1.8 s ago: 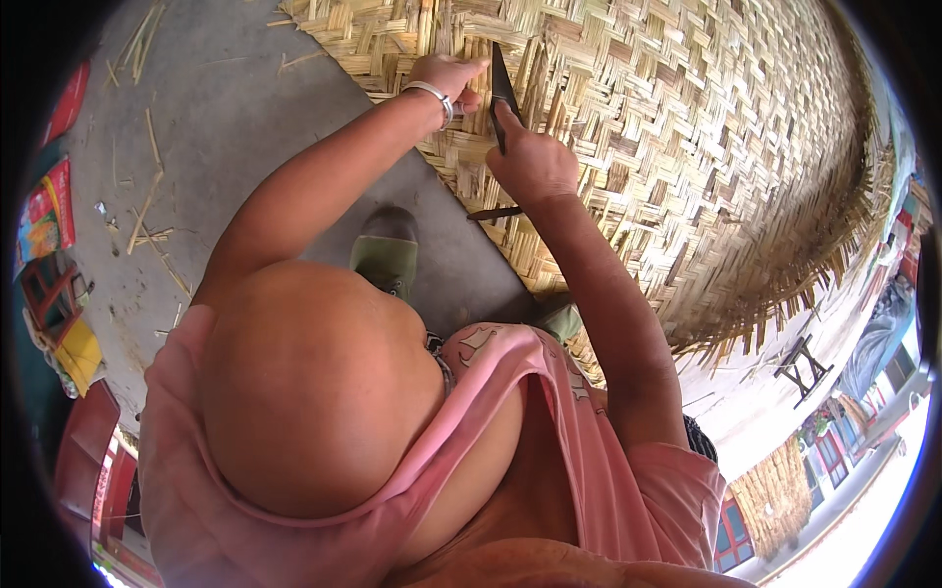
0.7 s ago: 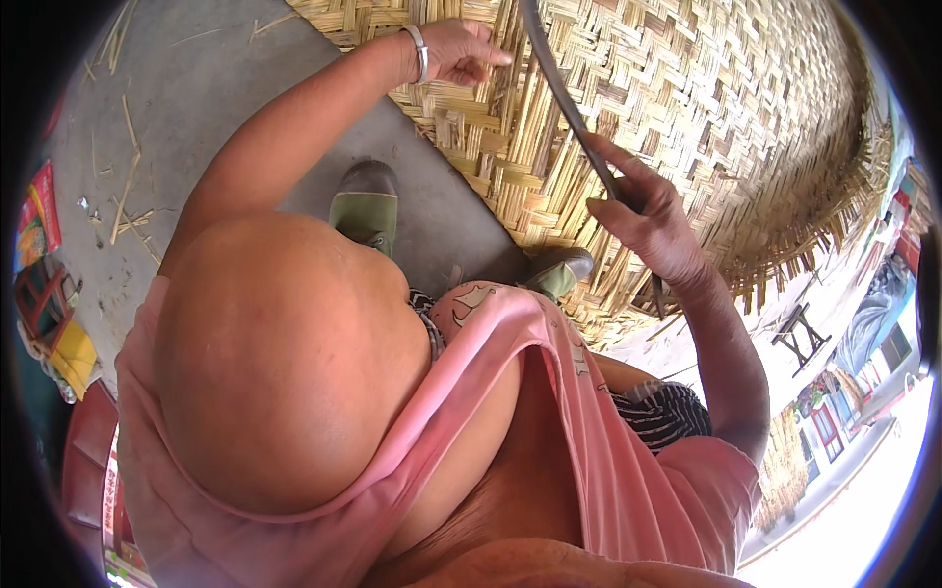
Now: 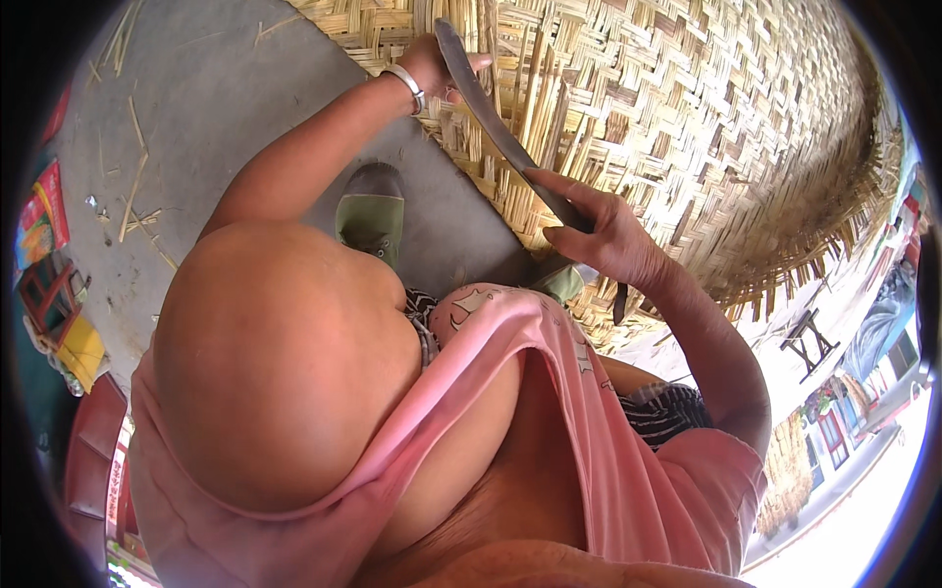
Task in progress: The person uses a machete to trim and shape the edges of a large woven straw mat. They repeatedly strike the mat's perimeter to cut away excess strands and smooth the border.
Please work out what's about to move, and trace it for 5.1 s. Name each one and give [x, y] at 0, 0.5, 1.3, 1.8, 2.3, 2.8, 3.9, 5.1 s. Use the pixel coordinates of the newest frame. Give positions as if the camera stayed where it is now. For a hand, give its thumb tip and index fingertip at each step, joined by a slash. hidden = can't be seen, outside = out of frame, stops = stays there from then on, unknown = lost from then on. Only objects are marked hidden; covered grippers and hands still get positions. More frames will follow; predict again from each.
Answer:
dark metal machete: [508, 144] [513, 118] [524, 106] [511, 92] [507, 81] [509, 77] [530, 119] [505, 75]
left hand: [490, 59]/[472, 72] [488, 54]/[476, 69] [478, 43]/[475, 55] [490, 36]/[482, 51] [492, 58]/[481, 69] [495, 36]/[468, 52] [491, 55]/[479, 61] [491, 19]/[478, 34]
right hand: [555, 234]/[534, 173] [543, 204]/[532, 157] [560, 176]/[547, 138] [507, 157]/[519, 107] [500, 142]/[509, 90] [503, 139]/[512, 90] [553, 201]/[552, 151] [505, 136]/[512, 87]

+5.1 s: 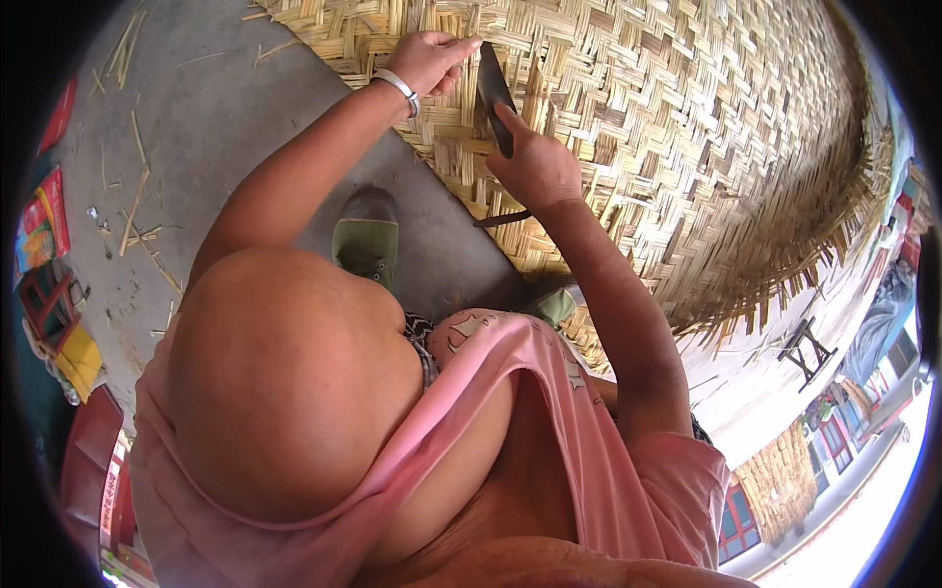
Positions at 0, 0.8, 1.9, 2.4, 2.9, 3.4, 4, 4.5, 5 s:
dark metal machete: [496, 100] [497, 102] [494, 100] [496, 100] [499, 101] [513, 120] outside [427, 27] [400, 28]
left hand: [482, 44]/[470, 59] [490, 51]/[481, 66] [487, 36]/[470, 50] [485, 58]/[470, 71] [487, 62]/[451, 76] [480, 74]/[449, 71] [468, 155]/[452, 153] [481, 183]/[473, 170] [481, 175]/[473, 167]
right hand: [497, 161]/[503, 112] [494, 162]/[503, 112] [490, 165]/[503, 111] [494, 161]/[501, 109] [502, 156]/[501, 113] [532, 191]/[526, 139] [488, 93]/[467, 28] [466, 87]/[455, 43] [447, 97]/[425, 38]

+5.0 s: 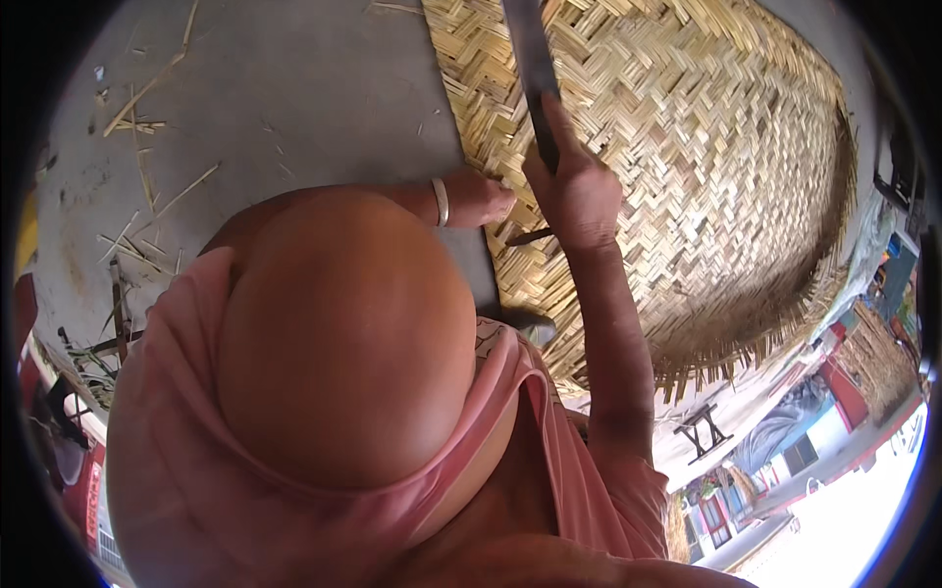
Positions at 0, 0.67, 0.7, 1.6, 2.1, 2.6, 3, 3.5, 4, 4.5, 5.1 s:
dark metal machete: [539, 76] [685, 217] [686, 224] [558, 251] [568, 239] [553, 209] [558, 218] [603, 290] [562, 262] [568, 258] [559, 247]
left hand: [505, 216]/[501, 205] [546, 174]/[542, 161] [557, 162]/[553, 147] [546, 168]/[529, 164] [555, 158]/[540, 164] [556, 162]/[545, 167] [548, 167]/[520, 155] [579, 191]/[568, 184] [545, 192]/[531, 189] [555, 188]/[545, 189] [564, 179]/[546, 178]
right hand: [539, 154]/[555, 100] [662, 224]/[700, 198] [667, 229]/[705, 204] [544, 320]/[558, 283] [564, 302]/[571, 266] [527, 259]/[551, 226] [541, 277]/[556, 240] [590, 361]/[600, 320] [558, 325]/[561, 289] [567, 323]/[565, 290] [545, 300]/[557, 267]

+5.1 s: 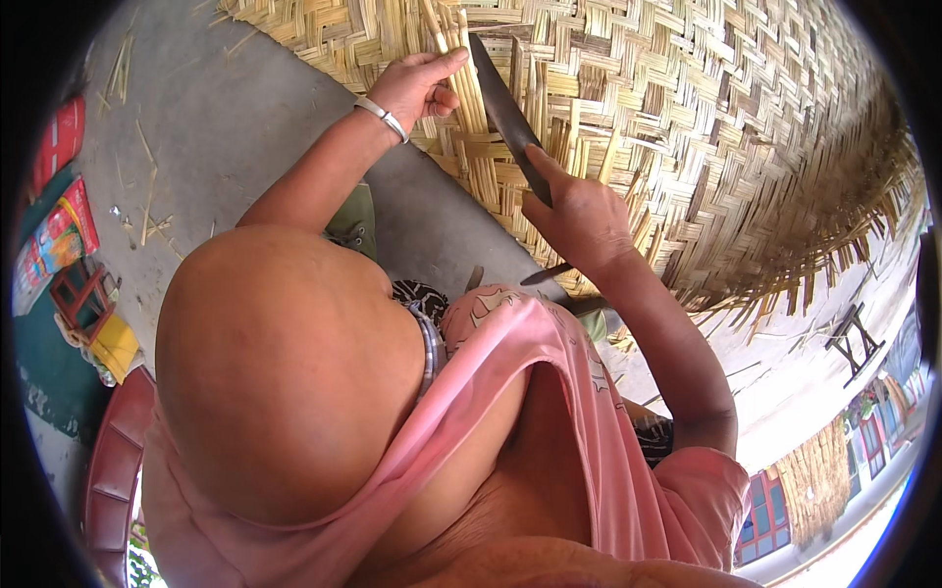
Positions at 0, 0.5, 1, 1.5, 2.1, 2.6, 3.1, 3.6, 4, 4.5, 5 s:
dark metal machete: [515, 128] [505, 103] [507, 100] [510, 99] [511, 102] [583, 187] [708, 219] [725, 219] [737, 219] [547, 183] [553, 162]
left hand: [465, 54]/[463, 67] [483, 95]/[478, 106] [495, 102]/[447, 108] [492, 112]/[451, 90] [485, 94]/[488, 44] [461, 104]/[485, 71] [454, 128]/[465, 85] [454, 123]/[440, 106] [517, 85]/[511, 78] [503, 103]/[494, 107] [499, 87]/[494, 86]
right hand: [530, 200]/[535, 154] [505, 165]/[513, 115] [516, 160]/[514, 114] [524, 160]/[516, 112] [533, 155]/[520, 110] [635, 275]/[621, 223] [725, 149]/[725, 61] [837, 238]/[868, 129] [712, 262]/[733, 204] [582, 271]/[577, 217] [585, 235]/[578, 187]

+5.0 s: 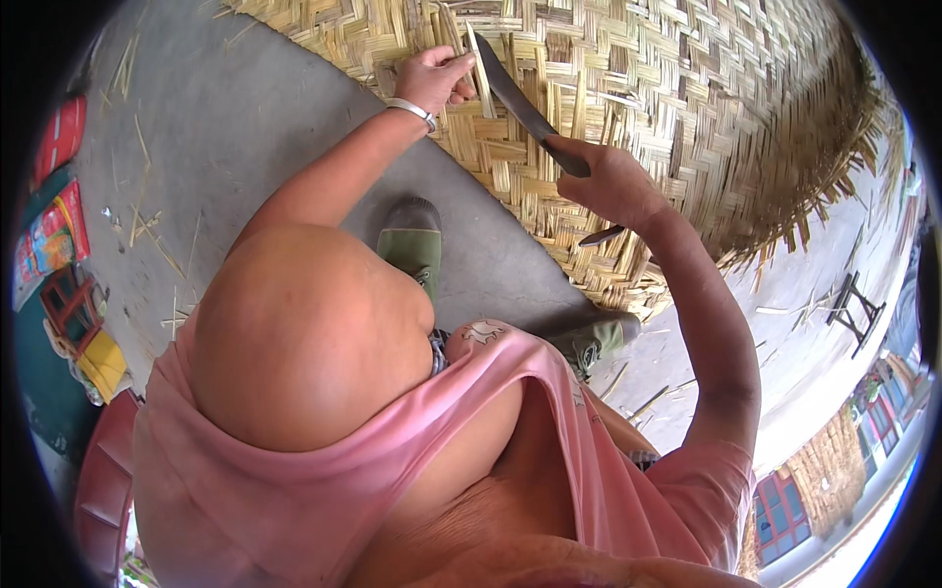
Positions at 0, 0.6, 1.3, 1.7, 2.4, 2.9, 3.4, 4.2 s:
dark metal machete: [528, 115] [515, 103] [505, 93] [556, 137] [559, 150] [540, 131] [528, 125] [531, 119]
left hand: [473, 58]/[468, 62] [467, 44]/[459, 57] [467, 50]/[457, 60] [470, 57]/[452, 58] [507, 87]/[490, 90] [484, 68]/[479, 75] [477, 65]/[479, 71] [479, 59]/[477, 68]
right hand: [567, 181]/[556, 140] [531, 166]/[530, 121] [522, 139]/[513, 106] [599, 207]/[588, 166] [596, 230]/[586, 181] [580, 194]/[565, 155] [555, 193]/[552, 152] [556, 184]/[552, 143]

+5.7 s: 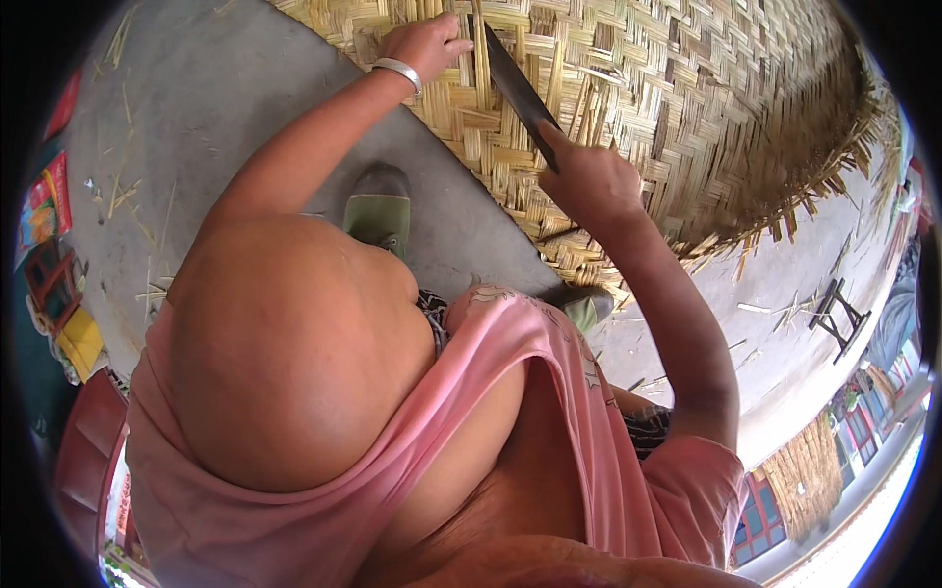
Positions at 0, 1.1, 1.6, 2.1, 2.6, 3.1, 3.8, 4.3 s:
dark metal machete: [530, 107] [519, 113] [521, 106] [510, 85] [566, 153] [556, 152] [541, 143] [532, 146]
left hand: [467, 45]/[445, 42] [475, 35]/[465, 46] [481, 38]/[466, 52] [499, 45]/[481, 57] [485, 60]/[454, 65] [519, 83]/[512, 88] [497, 78]/[488, 82] [498, 69]/[488, 78]
right hand: [555, 174]/[550, 134] [541, 184]/[541, 141] [547, 169]/[541, 132] [519, 138]/[521, 97] [603, 234]/[599, 183] [594, 247]/[585, 189] [563, 208]/[562, 169] [542, 216]/[549, 174]

